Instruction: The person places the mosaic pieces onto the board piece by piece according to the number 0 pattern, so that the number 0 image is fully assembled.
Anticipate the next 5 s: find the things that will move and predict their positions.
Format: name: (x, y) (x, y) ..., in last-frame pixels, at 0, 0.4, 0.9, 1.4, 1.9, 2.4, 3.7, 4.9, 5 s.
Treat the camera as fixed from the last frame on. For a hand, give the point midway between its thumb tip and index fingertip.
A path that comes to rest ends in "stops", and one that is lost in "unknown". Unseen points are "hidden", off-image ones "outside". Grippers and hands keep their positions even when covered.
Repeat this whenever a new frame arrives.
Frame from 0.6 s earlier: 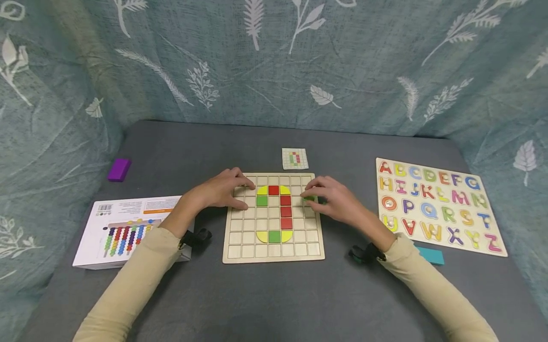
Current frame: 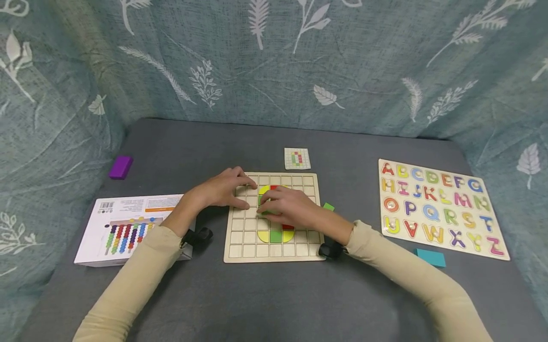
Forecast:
right hand: (253, 215) (248, 218) (250, 215) (249, 215) (278, 214) (316, 213) (312, 212) (319, 212) (319, 212)

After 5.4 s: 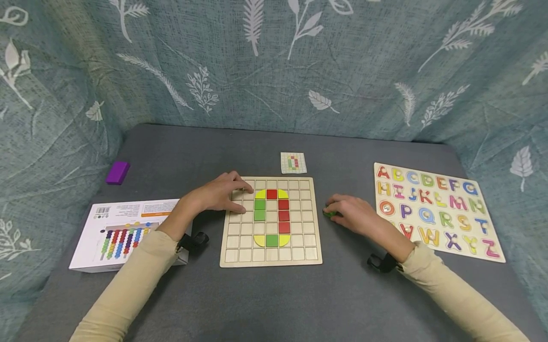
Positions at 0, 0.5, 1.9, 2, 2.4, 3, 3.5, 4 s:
green square mosaic tile: (329, 213) (318, 210) (279, 218) (275, 218) (262, 218) (261, 224) (259, 228) (258, 230)
right hand: (315, 215) (302, 211) (269, 217) (266, 218) (253, 219) (251, 224) (248, 229) (247, 232)

